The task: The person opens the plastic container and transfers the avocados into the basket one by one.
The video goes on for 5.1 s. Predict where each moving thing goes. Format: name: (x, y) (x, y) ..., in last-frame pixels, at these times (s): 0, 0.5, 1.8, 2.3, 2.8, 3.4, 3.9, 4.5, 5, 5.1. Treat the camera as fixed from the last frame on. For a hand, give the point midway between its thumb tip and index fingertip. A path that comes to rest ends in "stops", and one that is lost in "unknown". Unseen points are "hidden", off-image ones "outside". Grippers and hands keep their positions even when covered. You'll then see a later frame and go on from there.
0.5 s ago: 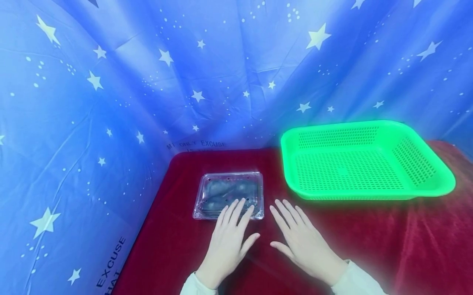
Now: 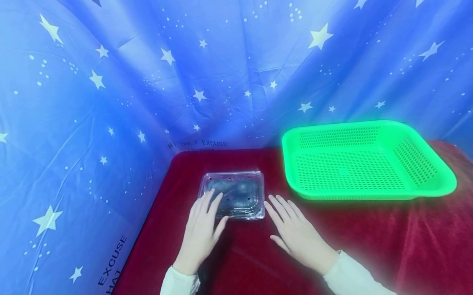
left hand: (229, 206) (215, 205) (209, 209) stops
right hand: (276, 221) (269, 215) (267, 209) (264, 208) (261, 211) (259, 210) stops

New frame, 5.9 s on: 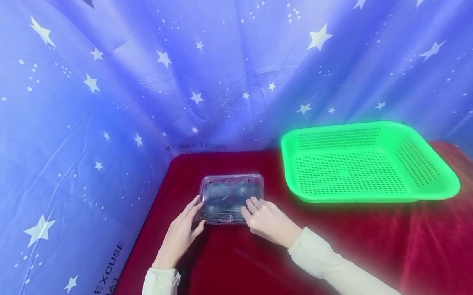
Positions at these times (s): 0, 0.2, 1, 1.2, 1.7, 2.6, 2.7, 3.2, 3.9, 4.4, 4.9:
left hand: (209, 213) (209, 212) (208, 212) (210, 212) (209, 212) (207, 204) (208, 203) (203, 195) (200, 185) (198, 179) (200, 175)
right hand: (255, 210) (254, 210) (253, 212) (254, 211) (251, 209) (251, 203) (251, 200) (248, 193) (252, 179) (255, 173) (258, 165)

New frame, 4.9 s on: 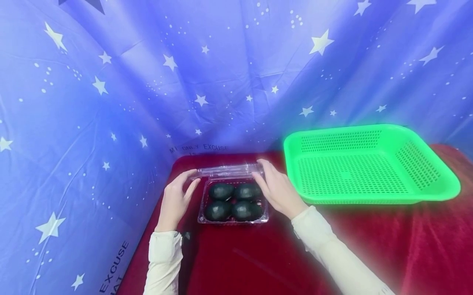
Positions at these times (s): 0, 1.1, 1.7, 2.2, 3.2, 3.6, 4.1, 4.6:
clear plastic clamshell container: (233, 194) (233, 191) (233, 190) (233, 188) stops
right hand: (261, 167) (263, 163) (265, 165) (265, 164) (269, 172) stops

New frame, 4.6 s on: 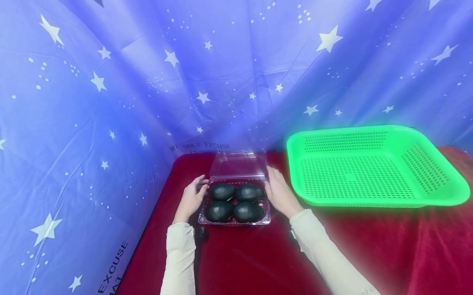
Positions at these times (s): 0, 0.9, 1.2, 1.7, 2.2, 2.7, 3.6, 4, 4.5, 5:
dark green avocado: (249, 193) (249, 193) (248, 192) (248, 192) (248, 191) (247, 188) (253, 180) (260, 177) (271, 173) (282, 172)
left hand: (212, 181) (212, 192) stops
right hand: (272, 174) (253, 190) (253, 194) (252, 194) (252, 194) (251, 190) (259, 181) (267, 177) (278, 174) (289, 172)

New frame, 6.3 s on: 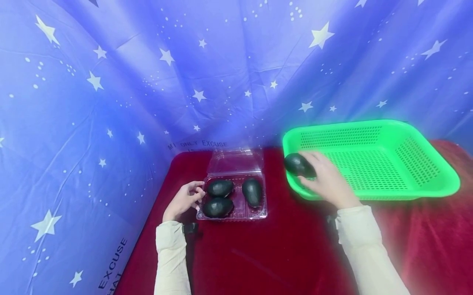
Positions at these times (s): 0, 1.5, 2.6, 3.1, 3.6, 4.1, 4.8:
dark green avocado: (299, 165) (308, 173) (308, 173) (310, 179) (311, 181) stops
right hand: (305, 165) (313, 172) (313, 170) (313, 163) (292, 161) (270, 171) (254, 188)

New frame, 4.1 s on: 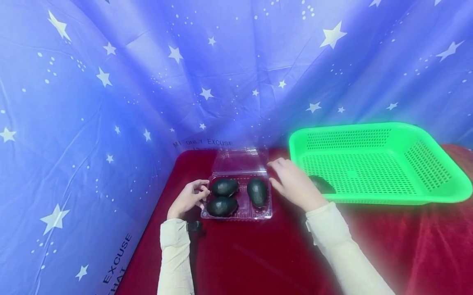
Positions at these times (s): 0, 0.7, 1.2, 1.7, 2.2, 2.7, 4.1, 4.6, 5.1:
dark green avocado: (257, 193) (257, 193) (255, 192) (253, 192) (252, 192) (252, 191) (257, 181) (265, 174) (278, 168)
right hand: (276, 172) (259, 187) (256, 193) (255, 194) (254, 193) (255, 192) (260, 179) (267, 173) (279, 167)

